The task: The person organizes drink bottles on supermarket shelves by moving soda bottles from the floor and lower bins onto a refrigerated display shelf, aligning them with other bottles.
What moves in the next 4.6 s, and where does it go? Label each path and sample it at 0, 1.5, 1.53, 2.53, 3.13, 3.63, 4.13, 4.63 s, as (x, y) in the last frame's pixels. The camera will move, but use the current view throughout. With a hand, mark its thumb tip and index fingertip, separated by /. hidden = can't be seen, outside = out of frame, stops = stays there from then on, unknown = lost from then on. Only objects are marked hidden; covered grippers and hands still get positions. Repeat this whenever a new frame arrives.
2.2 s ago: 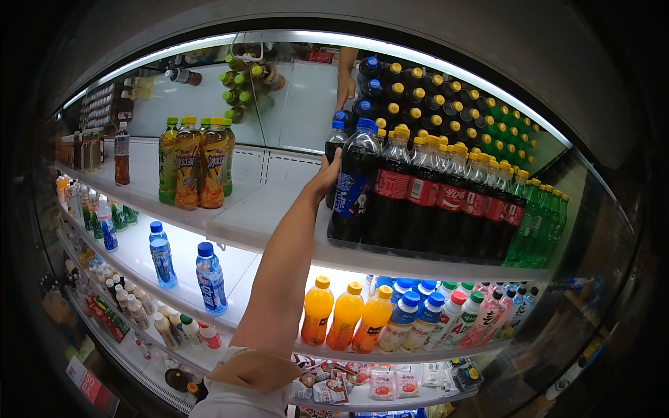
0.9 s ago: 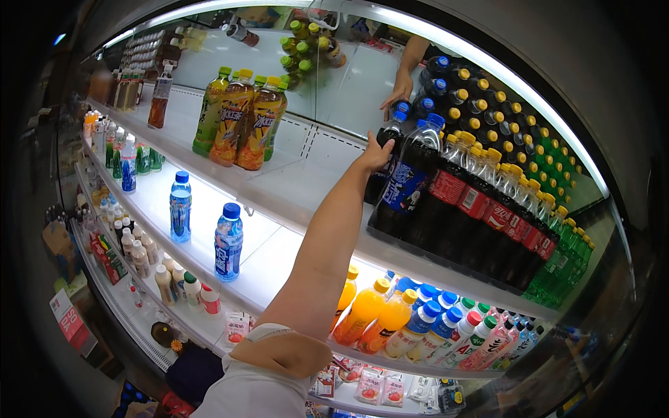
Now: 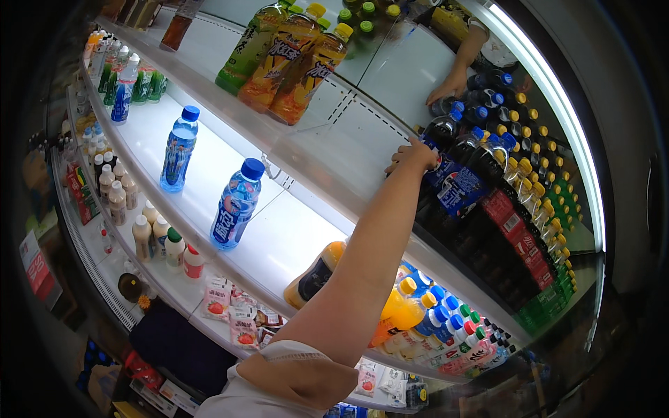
left hand: (431, 149)/(408, 135) outside outside outside outside outside stops

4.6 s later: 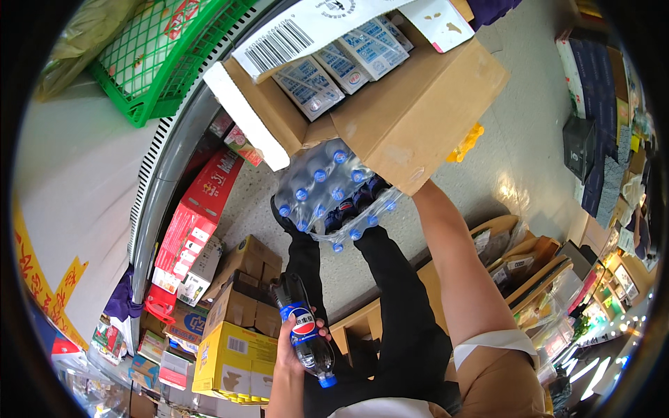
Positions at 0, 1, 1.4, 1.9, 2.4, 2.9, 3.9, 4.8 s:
Pepsi bottle with blue cap: (302, 328) (328, 398) hidden outside hidden hidden hidden hidden
left hand: (291, 316)/(312, 312) (291, 379)/(335, 363) outside outside unknown
right hand: (392, 152)/(394, 141) outside/(403, 417) unknown

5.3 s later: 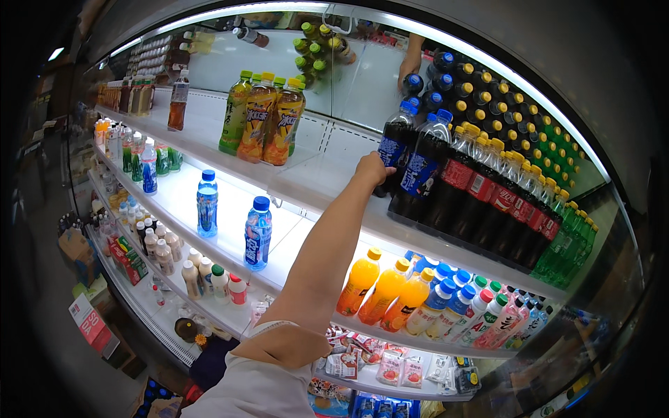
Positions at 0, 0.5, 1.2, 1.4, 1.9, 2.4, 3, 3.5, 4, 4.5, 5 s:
Pepsi bottle with blue cap: hidden hidden (404, 417) (379, 409) (420, 177) (413, 159) (422, 162) hidden hidden hidden hidden
left hand: (394, 171)/(378, 163) (397, 174)/(388, 164) outside/(398, 416) outside/(380, 399) (388, 178)/(357, 146) (392, 158)/(369, 138) (399, 151)/(375, 140) (388, 144)/(367, 125) (360, 344)/(353, 280) outside outside
right hand: outside outside outside/(414, 414) outside/(405, 398) outside outside outside outside unknown

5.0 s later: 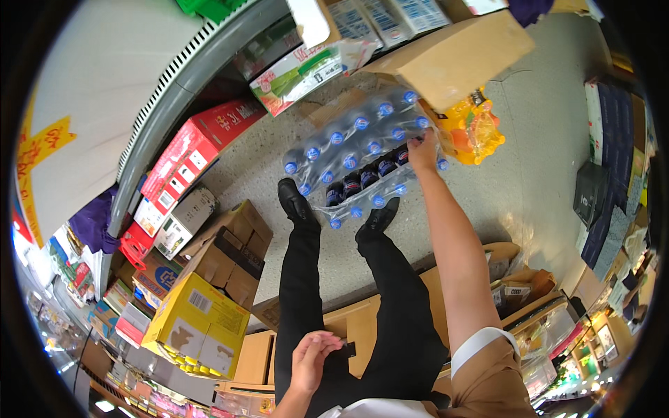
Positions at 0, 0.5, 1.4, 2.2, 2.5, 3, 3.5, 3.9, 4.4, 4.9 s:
Pepsi bottle with blue cap: (420, 136) (422, 135) (360, 284) (315, 329) (318, 325) (328, 349) outside outside hidden hidden
Pepsi bottle with blue cap: hidden hidden hidden (407, 153) (413, 155) (405, 350) hidden hidden outside outside
left hand: (315, 336)/(329, 335) (309, 332)/(322, 330) (355, 264)/(374, 269) (304, 317)/(325, 316) (302, 311)/(330, 309) (307, 334)/(350, 331) outside outside unknown
right hand: (409, 137)/(422, 125) (414, 118)/(427, 126) (382, 338)/(397, 306) (388, 135)/(399, 126) (401, 153)/(413, 145) (413, 386)/(439, 353) unknown

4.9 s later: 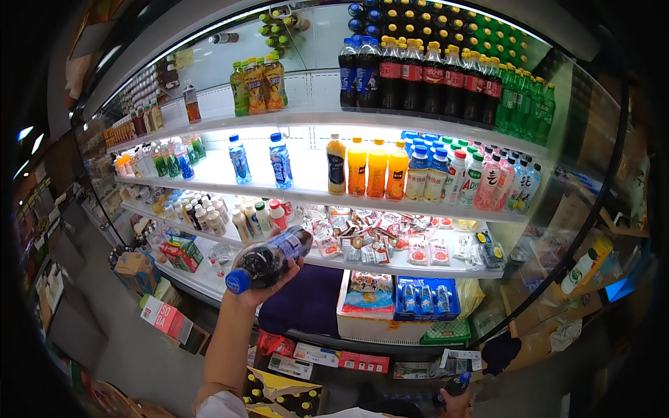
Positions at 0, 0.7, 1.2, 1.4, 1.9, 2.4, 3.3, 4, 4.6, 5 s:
Pepsi bottle with blue cap: (272, 258) (295, 73) (305, 75) (311, 77) (312, 78) (330, 76) (330, 77) (337, 74) (343, 74) (346, 73)
left hand: (263, 242)/(279, 231) (290, 73)/(303, 78) (288, 73)/(309, 81) (301, 76)/(311, 85) (323, 87)/(298, 90) (337, 84)/(326, 88) (333, 79)/(329, 88) (341, 78)/(336, 83) (353, 82)/(336, 85) (355, 79)/(340, 84)

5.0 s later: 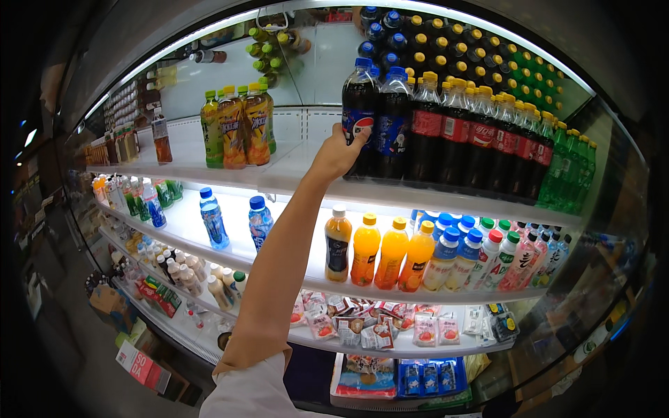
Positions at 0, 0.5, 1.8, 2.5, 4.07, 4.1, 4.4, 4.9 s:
Pepsi bottle with blue cap: hidden (339, 104) (336, 114) (325, 109) (359, 109) (359, 109) (360, 106) (361, 103)
left hand: (370, 128)/(345, 130) (359, 129)/(332, 125) (351, 102)/(354, 114) (343, 107)/(348, 118) (365, 127)/(348, 104) stops
right hand: outside outside outside/(479, 413) (457, 415)/(475, 406) (364, 122)/(367, 112) (363, 122)/(366, 112) (363, 124)/(367, 116) (438, 256)/(450, 236)

